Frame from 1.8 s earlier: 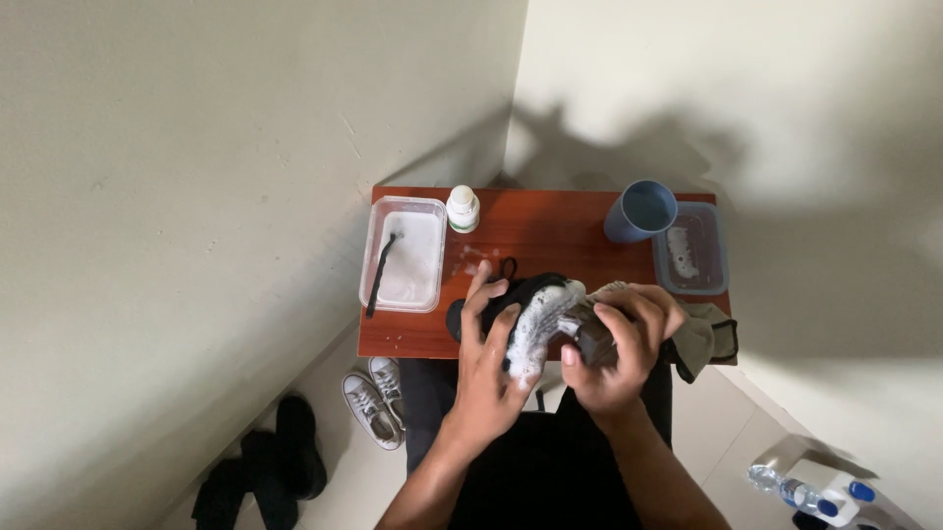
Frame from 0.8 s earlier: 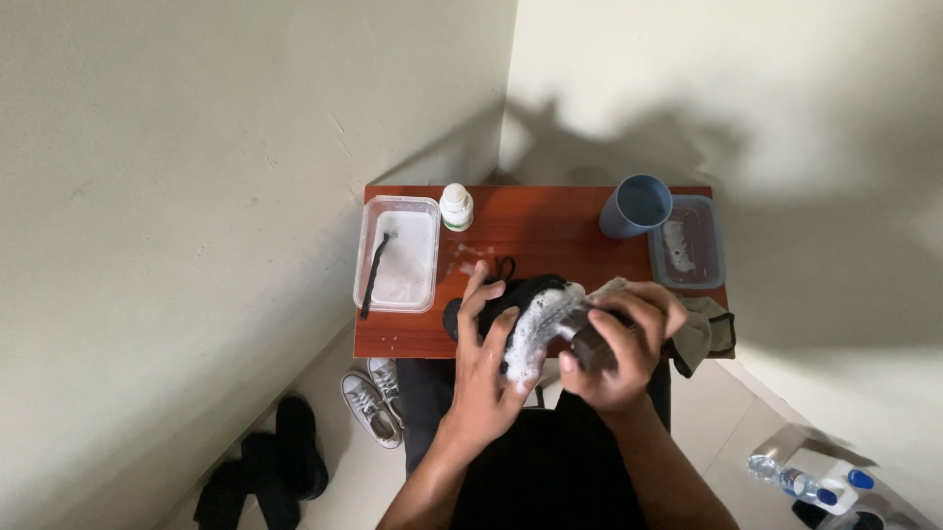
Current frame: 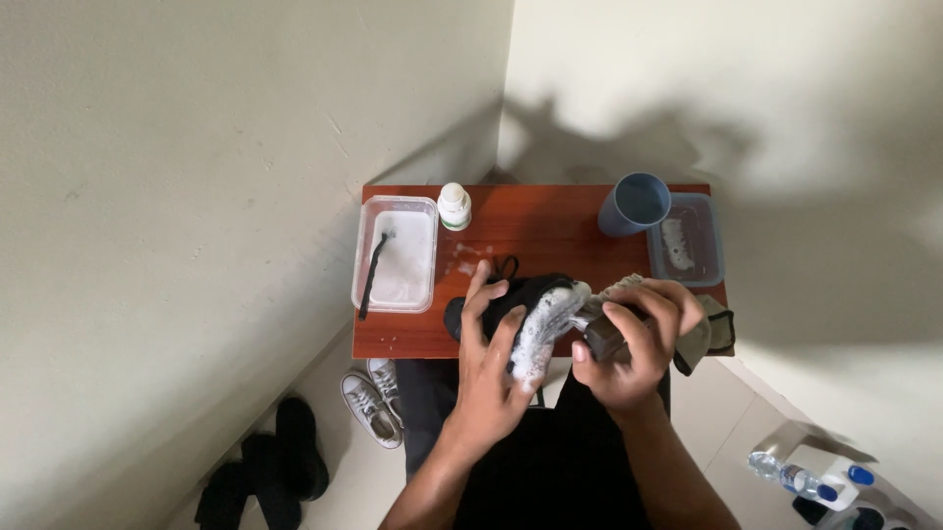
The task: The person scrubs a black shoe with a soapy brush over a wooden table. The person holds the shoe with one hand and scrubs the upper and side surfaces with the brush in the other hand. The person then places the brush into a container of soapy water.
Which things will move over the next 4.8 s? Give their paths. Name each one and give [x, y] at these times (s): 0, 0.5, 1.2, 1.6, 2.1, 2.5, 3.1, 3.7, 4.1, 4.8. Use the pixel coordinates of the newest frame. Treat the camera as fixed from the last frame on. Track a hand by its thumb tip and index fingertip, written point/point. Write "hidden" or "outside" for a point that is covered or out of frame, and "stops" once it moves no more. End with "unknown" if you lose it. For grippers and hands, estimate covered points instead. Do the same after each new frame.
dark wooden scrub brush: [603, 328] [563, 370] [562, 365] [597, 329] [594, 333] [621, 329] [592, 358] [606, 331] [582, 358] [575, 362]
left hand: [544, 358]/[531, 314] [536, 367]/[528, 308] [536, 361]/[526, 315] [537, 355]/[520, 312] [542, 364]/[526, 314] [566, 357]/[545, 312] [560, 362]/[547, 311] [555, 366]/[541, 312] [551, 372]/[537, 313] [562, 375]/[545, 317]
right hand: [578, 344]/[601, 313] [531, 386]/[550, 350] [529, 389]/[550, 349] [572, 347]/[597, 315] [570, 350]/[595, 316] [586, 351]/[618, 302] [556, 377]/[589, 324] [572, 351]/[604, 295] [547, 379]/[576, 321] [536, 386]/[564, 323]

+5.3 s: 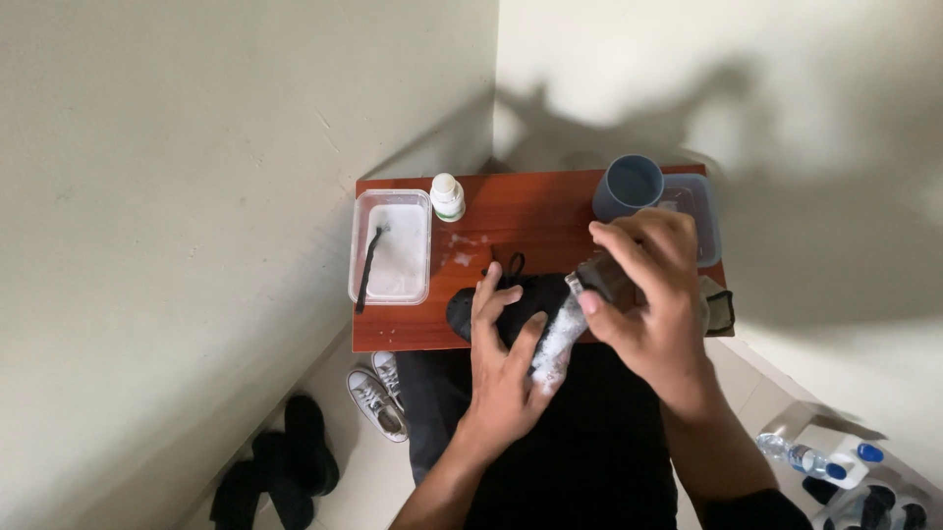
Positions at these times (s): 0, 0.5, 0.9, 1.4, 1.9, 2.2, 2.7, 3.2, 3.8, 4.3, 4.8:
black shoe: [548, 306] [548, 304] [539, 301] [534, 297] [528, 294] [537, 296] [534, 296] [529, 295] [530, 296] [529, 297] [544, 303]
dark wooden scrub brush: [606, 280] [596, 303] [590, 306] [556, 360] [566, 342] [567, 357] [551, 370] [546, 372] [575, 336] [574, 336] [610, 300]
left hand: [563, 351]/[546, 321] [564, 356]/[545, 318] [549, 349]/[534, 309] [547, 359]/[527, 297] [540, 346]/[522, 294] [545, 342]/[530, 294] [542, 347]/[525, 294] [541, 368]/[523, 295] [545, 355]/[519, 291] [539, 348]/[516, 293] [555, 358]/[535, 304]
right hand: [580, 296]/[592, 233] [567, 317]/[585, 254] [567, 325]/[585, 269] [520, 379]/[542, 329] [534, 361]/[557, 314] [533, 375]/[558, 324] [515, 393]/[540, 342] [514, 387]/[535, 346] [544, 353]/[569, 310] [542, 351]/[568, 305] [589, 318]/[612, 261]

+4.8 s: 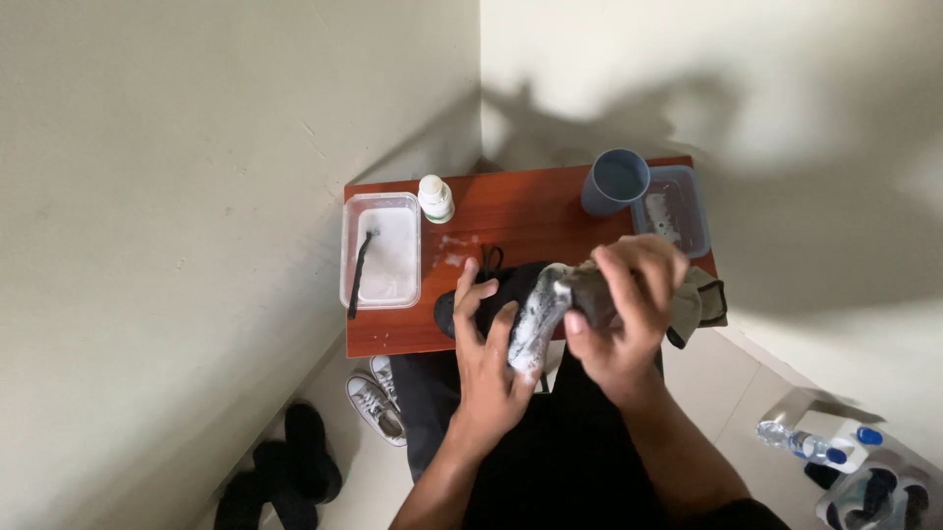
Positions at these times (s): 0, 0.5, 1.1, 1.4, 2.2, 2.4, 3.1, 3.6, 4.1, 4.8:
black shoe: [529, 300] [523, 297] [516, 292] [508, 288] [502, 289] [504, 295] [503, 295] [503, 296] [506, 300] [519, 301]
dark wooden scrub brush: [592, 294] [572, 286] [550, 334] [526, 360] [520, 360] [554, 315] [520, 366] [552, 331] [566, 312] [590, 353]
left hand: [541, 355]/[520, 302] [546, 342]/[527, 309] [530, 361]/[512, 302] [533, 358]/[500, 297] [524, 350]/[494, 292] [521, 346]/[491, 294] [511, 329]/[495, 306] [517, 350]/[493, 301] [520, 356]/[495, 307] [524, 354]/[505, 306]
right hand: [573, 313]/[592, 255] [538, 301]/[554, 234] [527, 352]/[541, 290] [491, 385]/[505, 332] [491, 372]/[509, 330] [529, 329]/[547, 285] [497, 389]/[509, 345] [530, 349]/[547, 305] [547, 331]/[564, 289] [611, 429]/[599, 343]

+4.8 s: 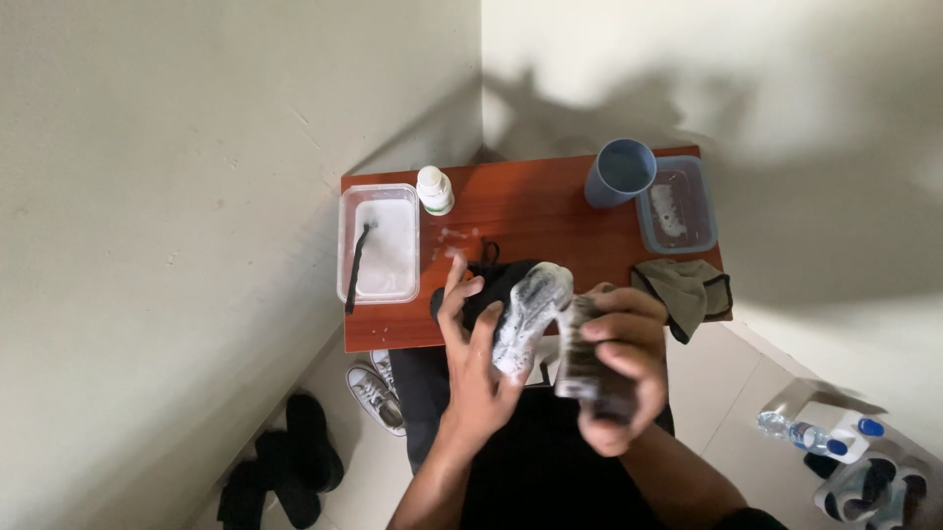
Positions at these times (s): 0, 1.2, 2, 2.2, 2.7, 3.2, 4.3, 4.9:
dark wooden scrub brush: [592, 358] [584, 302] [539, 358] [572, 310] [570, 300] [539, 343] [561, 331] [564, 306]
left hand: [524, 357]/[504, 306] [512, 351]/[489, 316] [521, 359]/[496, 301] [522, 346]/[500, 304] [532, 349]/[513, 310] [516, 361]/[501, 303] [518, 336]/[498, 306] [517, 343]/[491, 313]
right hand: [614, 436]/[601, 348] [614, 314]/[584, 285] [505, 385]/[532, 328] [552, 327]/[571, 275] [550, 324]/[565, 254] [517, 368]/[535, 309] [539, 348]/[558, 303] [547, 327]/[567, 284]

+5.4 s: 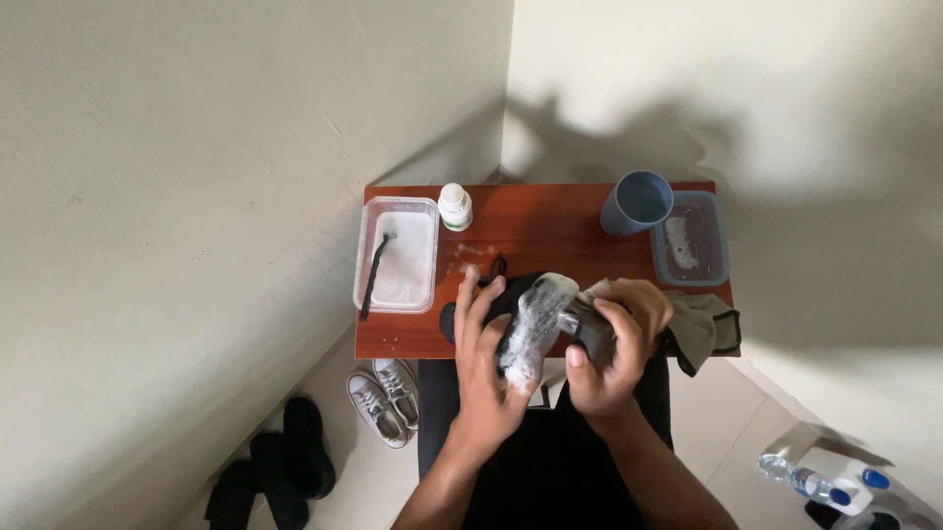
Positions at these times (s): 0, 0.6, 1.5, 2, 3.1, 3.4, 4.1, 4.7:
dark wooden scrub brush: [589, 327] [542, 377] [585, 317] [546, 363] [561, 358] [561, 352] [569, 343] [565, 356]
left hand: [534, 357]/[515, 328] [522, 374]/[516, 320] [534, 372]/[516, 313] [529, 370]/[508, 310] [533, 359]/[505, 313] [529, 354]/[501, 314] [524, 357]/[499, 312] [535, 356]/[509, 315]
right hand: [574, 352]/[593, 306] [521, 397]/[542, 353] [560, 340]/[587, 289] [519, 386]/[540, 329] [528, 380]/[554, 335] [531, 378]/[555, 331] [538, 366]/[567, 324] [534, 382]/[561, 336]

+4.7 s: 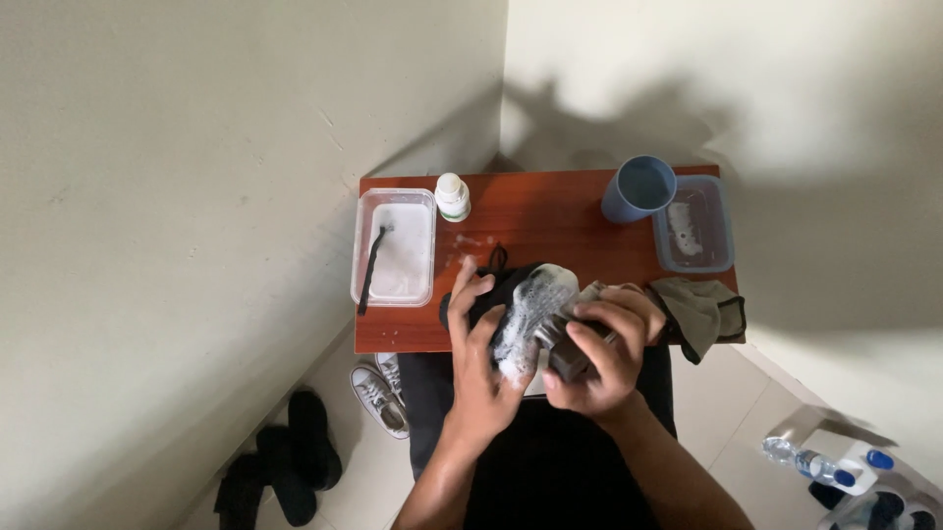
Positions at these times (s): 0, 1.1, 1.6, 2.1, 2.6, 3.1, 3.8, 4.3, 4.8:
black shoe: [520, 305] [593, 321] [588, 316] [558, 302] [552, 302] [547, 306] [542, 330] [534, 353] [529, 360]
dark wooden scrub brush: [569, 349] [668, 319] [661, 296] [591, 359] [611, 323] [606, 327] [607, 349] [573, 390] [580, 372]
left hand: [537, 349]/[510, 309] [616, 357]/[598, 338] [605, 351]/[590, 332] [561, 343]/[548, 317] [574, 348]/[542, 316] [564, 354]/[538, 319] [560, 381]/[536, 325] [549, 405]/[526, 344] [532, 402]/[513, 345]
right hand: [537, 376]/[564, 328] [654, 341]/[665, 281] [650, 312]/[653, 262] [574, 381]/[586, 326] [597, 345]/[613, 294] [594, 358]/[610, 305] [580, 379]/[609, 323] [542, 409]/[573, 358] [549, 382]/[582, 342]

